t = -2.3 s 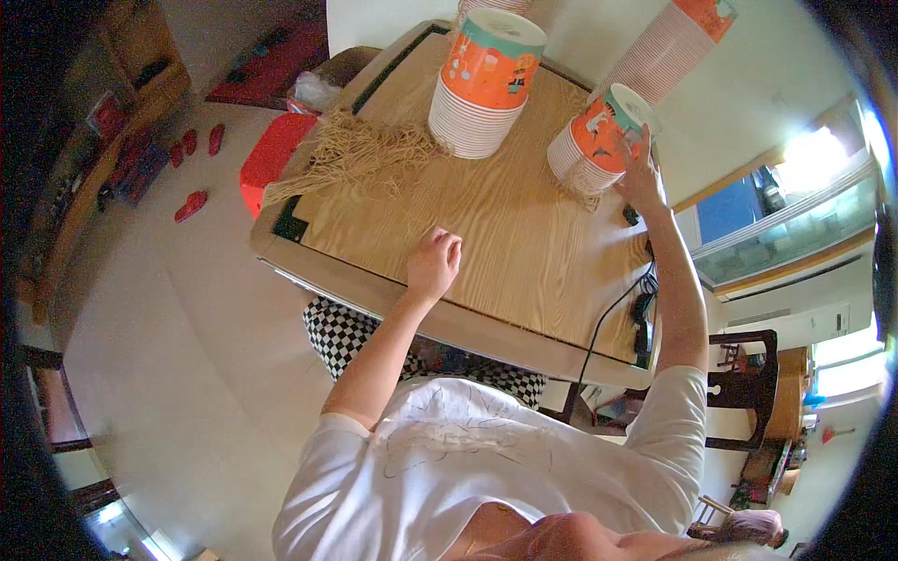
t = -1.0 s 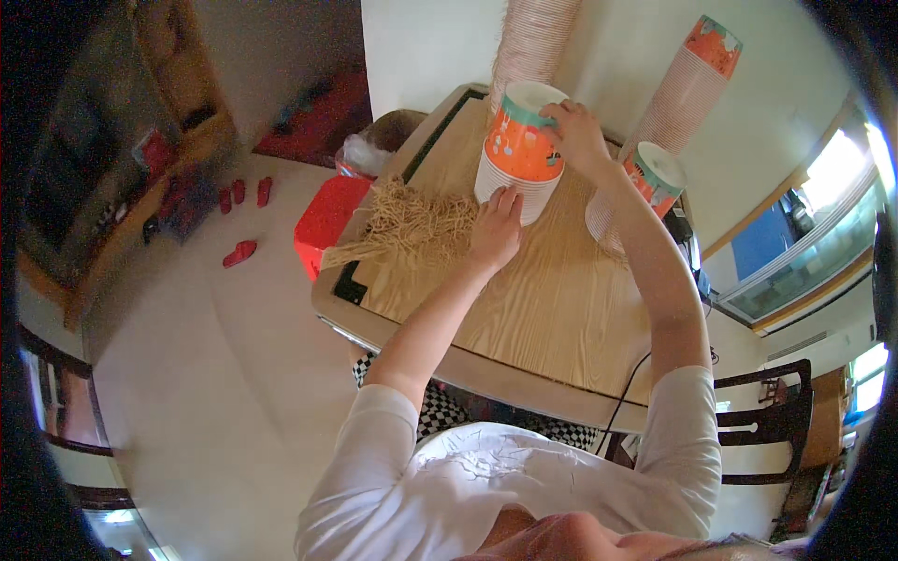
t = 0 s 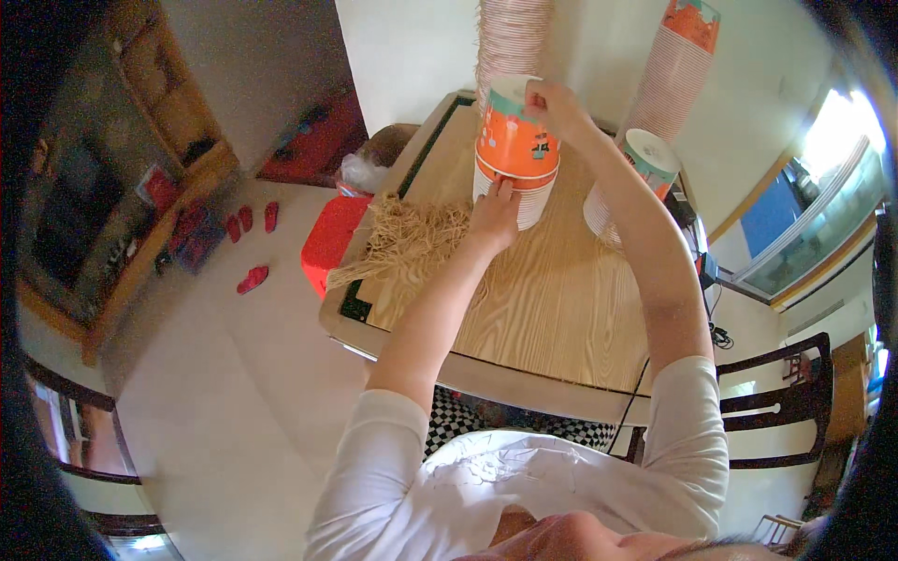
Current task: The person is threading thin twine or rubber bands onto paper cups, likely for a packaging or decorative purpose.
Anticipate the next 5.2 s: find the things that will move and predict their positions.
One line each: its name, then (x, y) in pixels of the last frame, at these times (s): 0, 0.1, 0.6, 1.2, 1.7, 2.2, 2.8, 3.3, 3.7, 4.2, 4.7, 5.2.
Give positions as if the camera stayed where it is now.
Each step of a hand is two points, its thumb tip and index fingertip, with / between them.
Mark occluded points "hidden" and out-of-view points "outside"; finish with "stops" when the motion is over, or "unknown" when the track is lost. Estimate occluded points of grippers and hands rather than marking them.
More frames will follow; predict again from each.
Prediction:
orange and green paper bucket: (519, 129) (529, 107) (560, 309) (521, 402) (523, 360) (534, 321) (544, 310) stops
piece of tan twine: hidden hidden hidden hidden hidden hidden hidden hidden hidden (406, 244) (424, 334) (396, 298)
left hand: (508, 217)/(512, 196) (506, 216)/(510, 194) (486, 251)/(486, 229) (440, 347)/(435, 315) (484, 413)/(453, 366) (472, 341)/(478, 338) (471, 297)/(467, 292) (421, 178)/(420, 178) (437, 275)/(430, 273) (399, 211)/(399, 213) (427, 353)/(428, 351) (386, 278)/(383, 276)
right hand: (525, 111)/(535, 110) (540, 86)/(548, 89) (584, 242)/(569, 245) (548, 307)/(543, 301) (562, 347)/(543, 332) (559, 312)/(556, 305) (569, 266)/(568, 268) (565, 271)/(566, 271) (563, 269)/(564, 268) (565, 271)/(566, 272) (569, 271)/(567, 264) (582, 245)/(581, 247)

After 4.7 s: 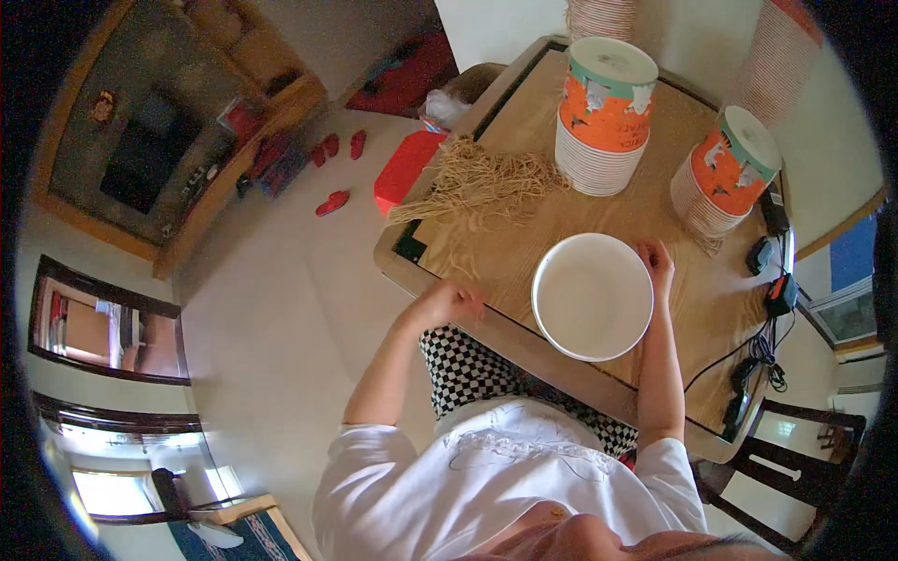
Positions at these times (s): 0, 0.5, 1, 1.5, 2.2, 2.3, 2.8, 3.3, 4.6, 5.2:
orange and green paper bucket: (592, 297) (592, 297) (592, 297) (592, 297) (592, 297) (592, 297) (592, 297) (592, 297) (562, 310) (559, 310)
piece of tan twine: (474, 288) (442, 249) (575, 308) (584, 307) (594, 306) (595, 305) (591, 298) (589, 296) (585, 247) (585, 248)
left hand: (474, 307)/(475, 305) (434, 227)/(432, 224) (571, 312)/(571, 306) (573, 310)/(575, 303) (580, 311)/(582, 302) (580, 312)/(583, 303) (578, 303)/(575, 298) (576, 302)/(577, 295) (568, 264)/(568, 262) (572, 262)/(568, 257)
right hand: (642, 249)/(641, 241) (659, 224)/(658, 226) (615, 323)/(616, 296) (621, 311)/(628, 300) (611, 317)/(617, 304) (609, 318)/(616, 306) (602, 306)/(611, 294) (597, 305)/(606, 296) (607, 252)/(602, 247) (600, 255)/(599, 251)

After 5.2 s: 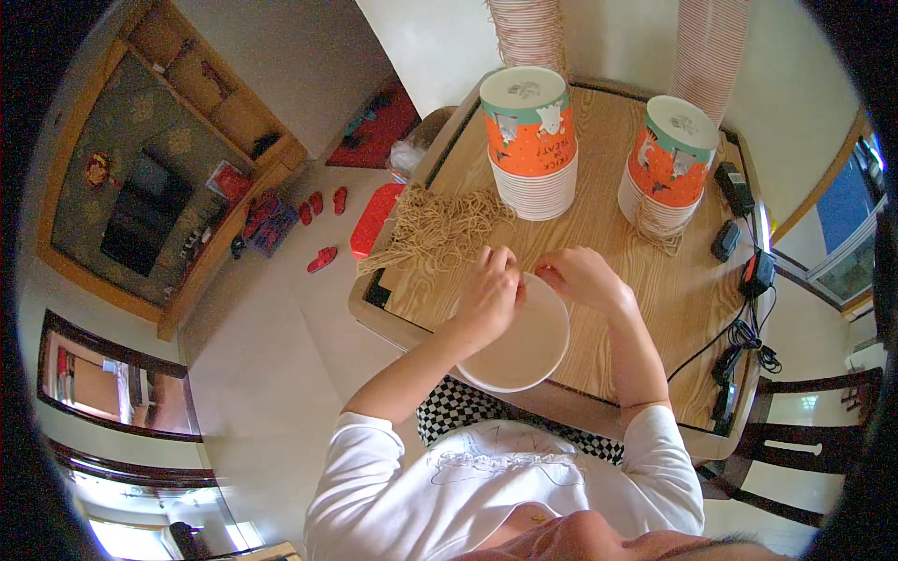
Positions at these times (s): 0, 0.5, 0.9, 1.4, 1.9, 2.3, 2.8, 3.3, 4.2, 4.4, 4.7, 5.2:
orange and green paper bucket: (512, 334) (511, 335) (509, 335) (516, 361) (518, 380) (522, 387) (543, 390) (545, 391) (549, 385) stops
piece of tan twine: (529, 272) (528, 276) (526, 281) (528, 284) (527, 302) (524, 307) (530, 320) (533, 317) (536, 315) stops
left hand: (517, 287)/(513, 283) (520, 286)/(518, 278) (519, 289)/(516, 280) (526, 293)/(521, 287) (530, 310)/(533, 316) (529, 313)/(533, 321) (530, 321)/(534, 327) (532, 318)/(540, 323) (536, 314)/(536, 315) (536, 313)/(537, 313) stops
right hand: (545, 276)/(545, 273) (544, 280)/(538, 274) (544, 281)/(538, 275) (542, 278)/(541, 269) (527, 297)/(514, 285) (529, 301)/(523, 293) (535, 294)/(535, 288) (538, 306)/(529, 296) (538, 300)/(541, 295) (542, 297)/(545, 289) (539, 305)/(530, 293) (538, 300)/(542, 296)

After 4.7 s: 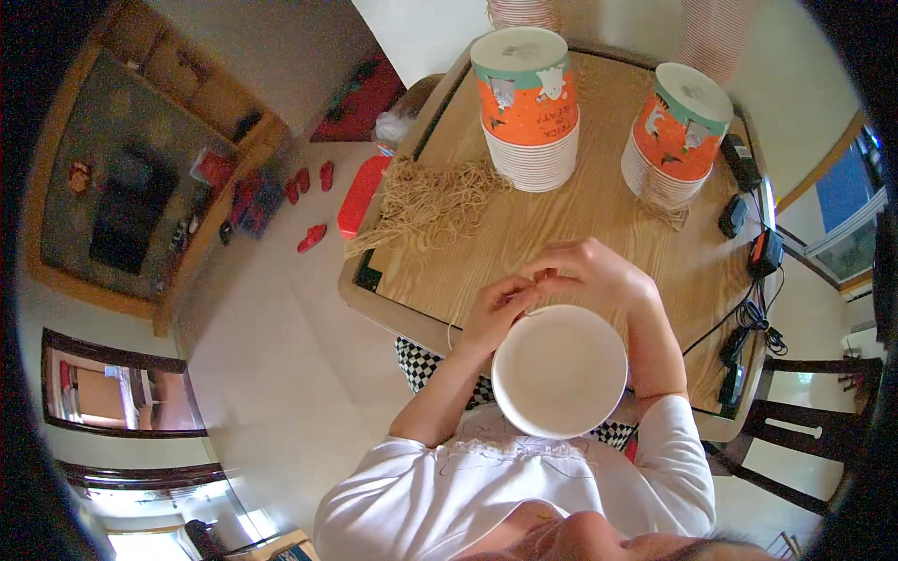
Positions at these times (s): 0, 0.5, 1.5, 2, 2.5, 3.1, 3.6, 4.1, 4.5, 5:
orange and green paper bucket: (558, 372) (559, 371) (555, 374) (557, 375) (556, 375) (560, 369) (561, 366) (548, 361) stops
left hand: (537, 292)/(540, 292) (535, 289)/(537, 292) (532, 295)/(535, 298) (533, 294)/(535, 296) (520, 303)/(520, 294) (526, 317)/(534, 309) (538, 309)/(539, 297) (525, 290)/(533, 295) (518, 292)/(529, 288) (518, 289)/(519, 287)

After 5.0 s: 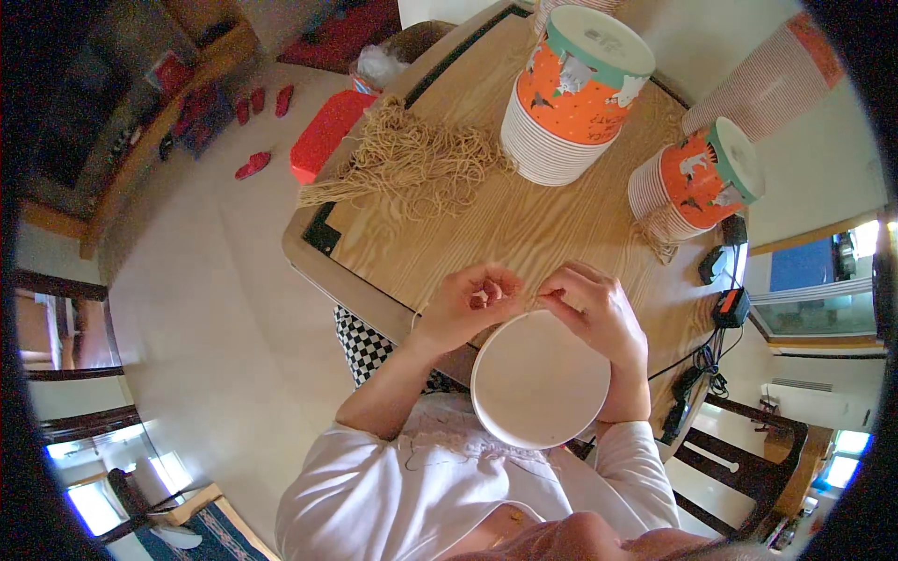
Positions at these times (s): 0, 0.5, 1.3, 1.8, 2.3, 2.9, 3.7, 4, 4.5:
orange and green paper bucket: (540, 379) (539, 379) (537, 376) (533, 378) (532, 389) (533, 393) (526, 405) stops
piece of tan twine: (530, 299) (529, 302) (519, 299) (510, 291) (504, 301) (509, 305) (498, 312) stops
left hand: (518, 298)/(515, 294) (520, 291)/(517, 301) (512, 295)/(514, 288) (506, 285)/(505, 280) (497, 287)/(497, 283) (513, 314)/(511, 290) (498, 309)/(494, 296) (492, 310)/(491, 293) (490, 305)/(489, 303)
right hand: (548, 300)/(552, 293) (544, 310)/(551, 301) (542, 301)/(544, 287) (525, 306)/(532, 280) (526, 315)/(529, 290) (527, 318)/(528, 306) (512, 325)/(519, 305) (516, 317)/(522, 297) (515, 317)/(521, 301)

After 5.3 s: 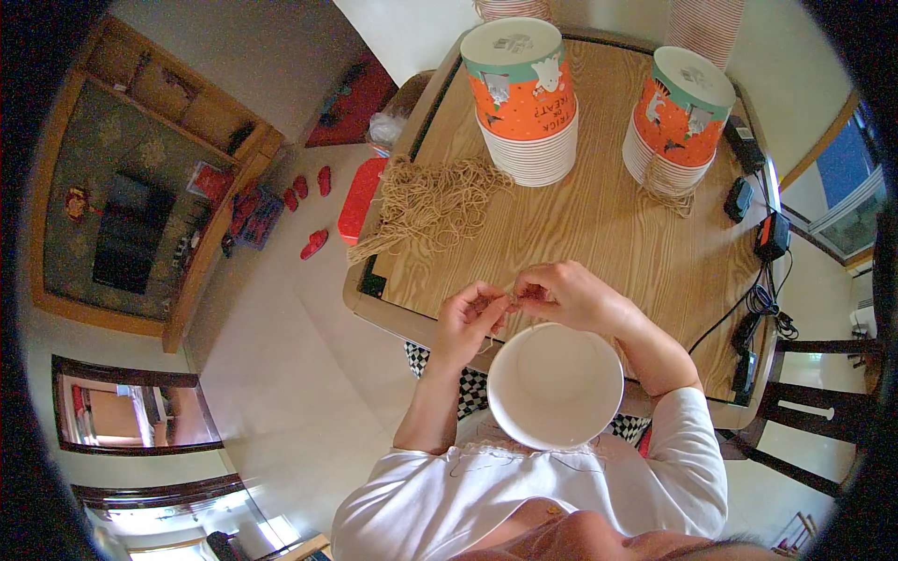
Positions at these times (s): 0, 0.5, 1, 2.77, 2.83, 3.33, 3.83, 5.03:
piece of tan twine: (509, 304) (510, 303) (511, 301) (514, 301) (514, 301) (512, 300) (505, 295) (534, 314)
left hand: (504, 300)/(503, 302) (504, 300)/(502, 302) (502, 298)/(501, 297) (510, 302)/(506, 296) (510, 303)/(506, 296) (501, 300)/(501, 295) (513, 281)/(514, 283) (542, 301)/(542, 292)
right hand: (523, 310)/(522, 299) (522, 308)/(520, 297) (525, 306)/(522, 292) (527, 302)/(532, 292) (528, 303)/(534, 294) (531, 306)/(535, 297) (519, 289)/(513, 282) (545, 319)/(538, 309)

